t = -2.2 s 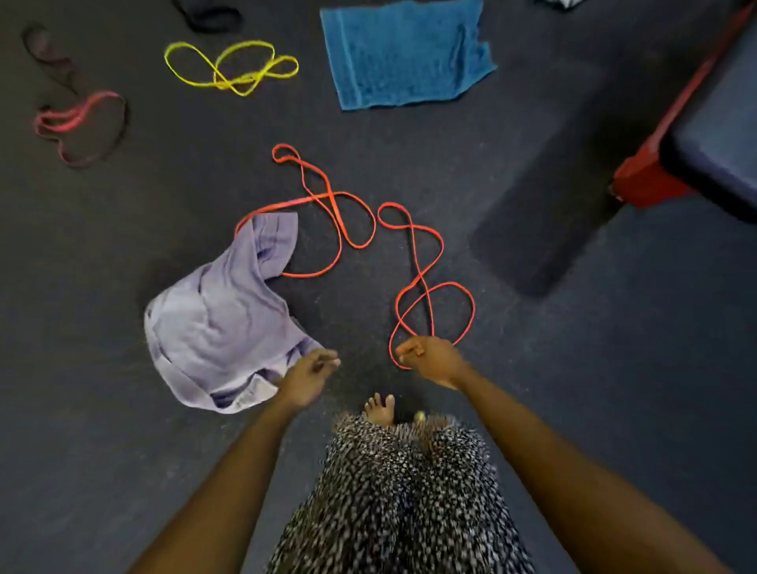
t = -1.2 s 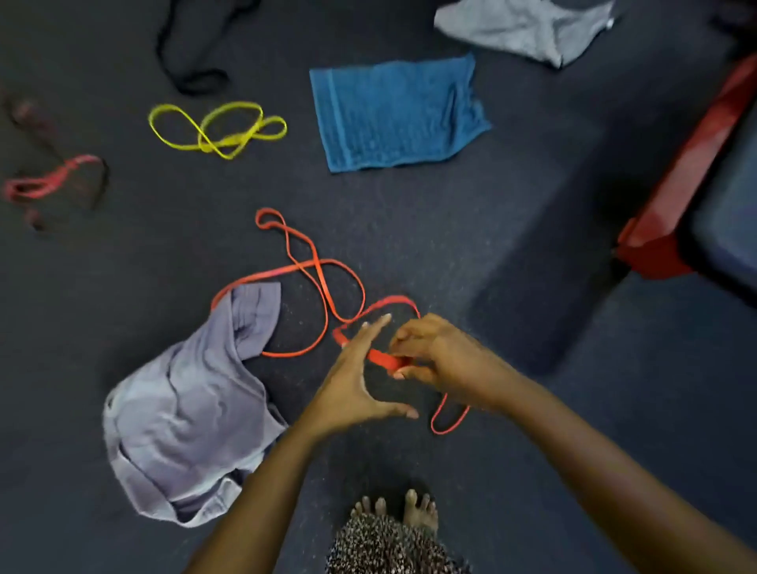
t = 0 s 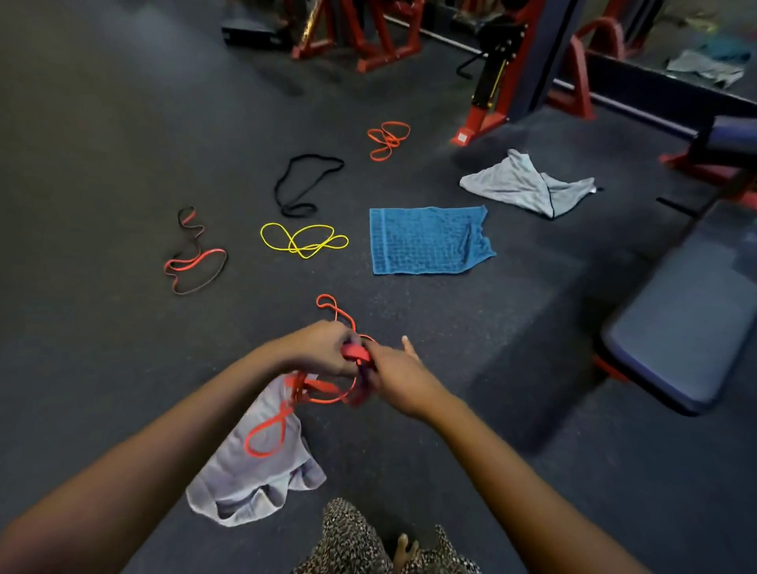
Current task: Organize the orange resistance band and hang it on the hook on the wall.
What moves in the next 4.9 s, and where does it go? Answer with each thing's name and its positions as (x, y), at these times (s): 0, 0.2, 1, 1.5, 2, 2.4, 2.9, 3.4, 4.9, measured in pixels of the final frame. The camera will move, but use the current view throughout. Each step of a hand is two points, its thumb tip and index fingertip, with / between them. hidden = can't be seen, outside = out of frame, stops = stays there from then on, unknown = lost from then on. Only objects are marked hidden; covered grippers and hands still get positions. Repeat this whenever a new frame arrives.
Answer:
orange resistance band: (349, 361) (347, 325) (329, 367) (321, 412) (312, 388) (316, 376) (295, 329) (262, 271) (255, 343)
orange resistance band: (336, 320) (336, 320) (336, 320) (336, 320) (336, 320) (341, 338) (323, 316) (286, 262) (287, 303)
left hand: (359, 371)/(349, 367) (334, 365)/(316, 371) (337, 373)/(318, 377) (277, 385)/(277, 404) (316, 386)/(322, 394) (316, 372)/(325, 382) (276, 324)/(286, 326) (289, 256)/(265, 239) (260, 316)/(250, 323)
right hand: (363, 369)/(355, 340) (361, 323)/(360, 328) (372, 338)/(362, 342) (344, 383)/(338, 375) (356, 381)/(360, 374) (362, 376)/(363, 377) (334, 288)/(328, 292) (268, 220)/(260, 222) (325, 249)/(328, 260)

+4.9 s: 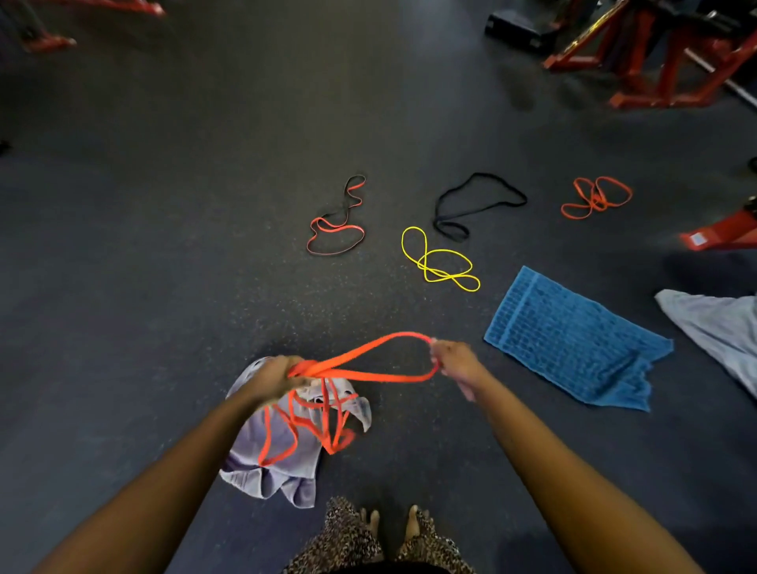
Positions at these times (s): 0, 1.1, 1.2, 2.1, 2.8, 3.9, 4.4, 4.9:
orange resistance band: (296, 408) (347, 389) (350, 380) (374, 391) outside hidden hidden hidden
orange resistance band: (361, 365) (392, 323) (396, 316) (446, 392) outside hidden hidden hidden
left hand: (318, 380)/(307, 377) (387, 374)/(377, 368) (382, 365)/(372, 361) (406, 331)/(409, 354) outside unknown
right hand: (426, 350)/(423, 359) (424, 256)/(413, 242) (438, 276)/(431, 260) (447, 366)/(449, 368) outside unknown

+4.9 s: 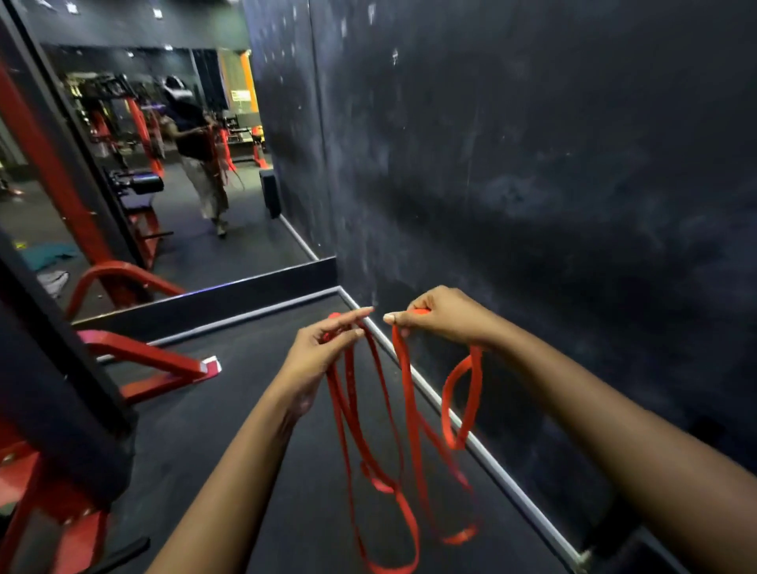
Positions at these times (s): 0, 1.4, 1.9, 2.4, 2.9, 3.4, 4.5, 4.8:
orange resistance band: (364, 432) (369, 142) (370, 84) (390, 75) (389, 72) (372, 89) (388, 117) (385, 119)
orange resistance band: (438, 408) (397, 124) (401, 52) (413, 53) (404, 77) stops
left hand: (367, 335)/(375, 309) (380, 100)/(381, 101) (394, 0)/(399, 2) (412, 8)/(417, 8) (402, 15)/(409, 15) (373, 50)/(374, 41) (386, 72)/(389, 65) (382, 81)/(383, 71)
right hand: (385, 318)/(414, 338) (389, 80)/(385, 78) outside outside (412, 9)/outside (375, 61)/(381, 54) (391, 76)/(395, 63) (387, 78)/(397, 64)

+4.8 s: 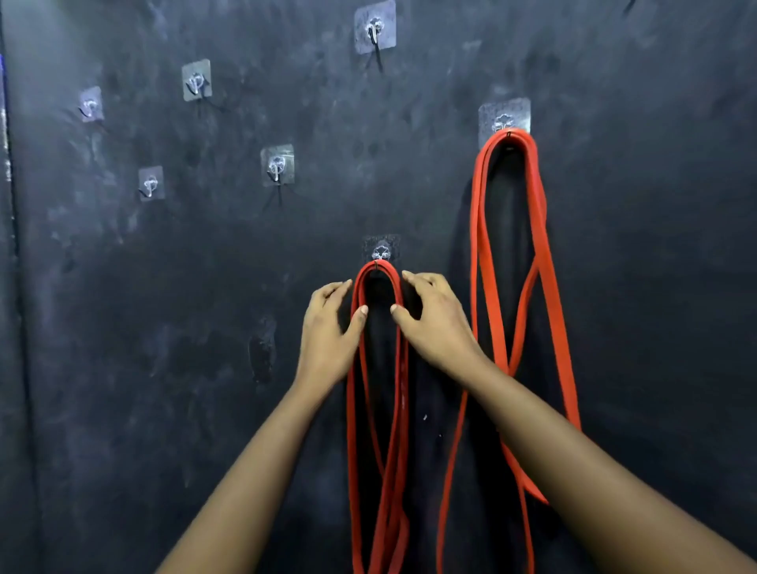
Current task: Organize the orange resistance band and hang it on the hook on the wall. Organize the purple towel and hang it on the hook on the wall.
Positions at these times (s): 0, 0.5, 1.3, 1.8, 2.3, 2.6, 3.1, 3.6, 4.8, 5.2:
left hand: (362, 308)/(351, 282) outside unknown
right hand: (392, 304)/(402, 271) outside unknown

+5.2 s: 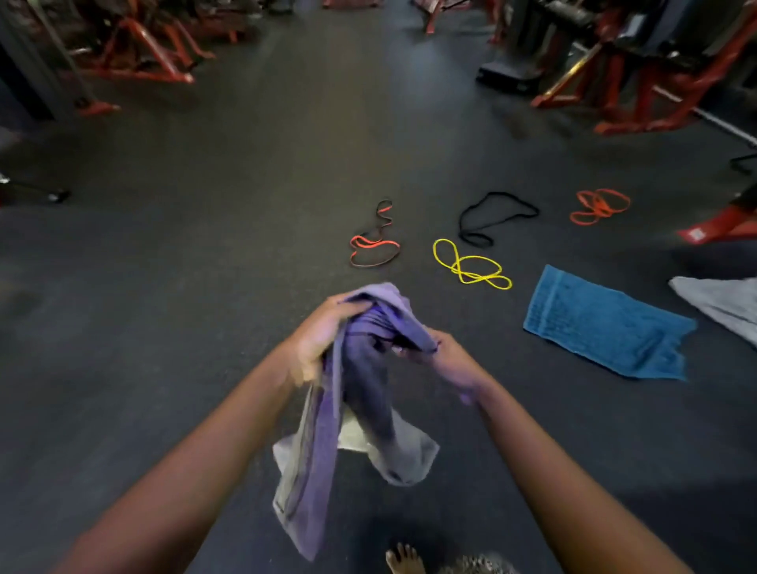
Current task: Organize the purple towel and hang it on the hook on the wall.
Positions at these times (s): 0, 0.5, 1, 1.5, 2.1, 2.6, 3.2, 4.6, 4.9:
purple towel: (352, 396) outside outside outside hidden hidden hidden hidden hidden
left hand: (372, 309)/(400, 312) outside/(506, 486) unknown
right hand: (394, 359)/(388, 337) (476, 547)/(475, 543) outside unknown

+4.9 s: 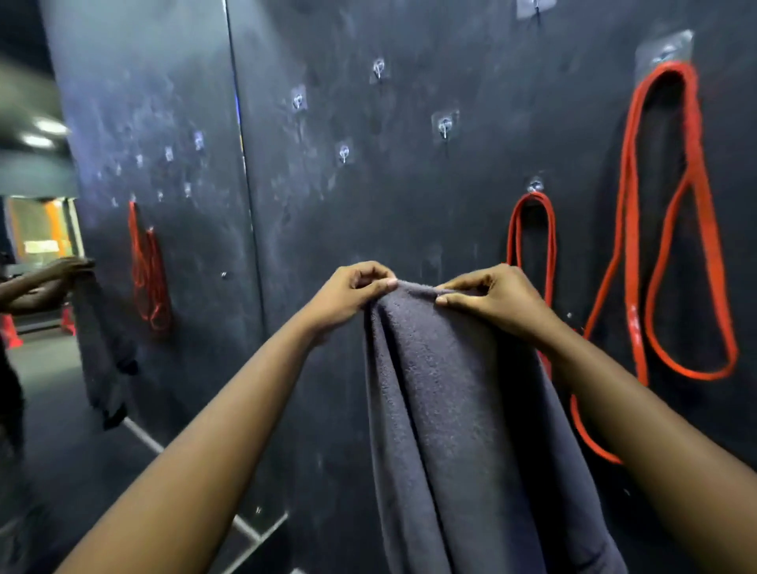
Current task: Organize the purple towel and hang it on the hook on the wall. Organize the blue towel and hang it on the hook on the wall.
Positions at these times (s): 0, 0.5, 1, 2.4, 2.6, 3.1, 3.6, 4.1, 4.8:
purple towel: (473, 432) (425, 279) (476, 227) (444, 320) (444, 320) hidden hidden hidden hidden
left hand: (394, 278)/(395, 279) (402, 171)/(407, 168) (424, 126)/(424, 123) (522, 540)/(540, 540) outside unknown
right hand: (435, 294)/(433, 283) (437, 168)/(439, 165) (454, 121)/(452, 115) outside outside unknown

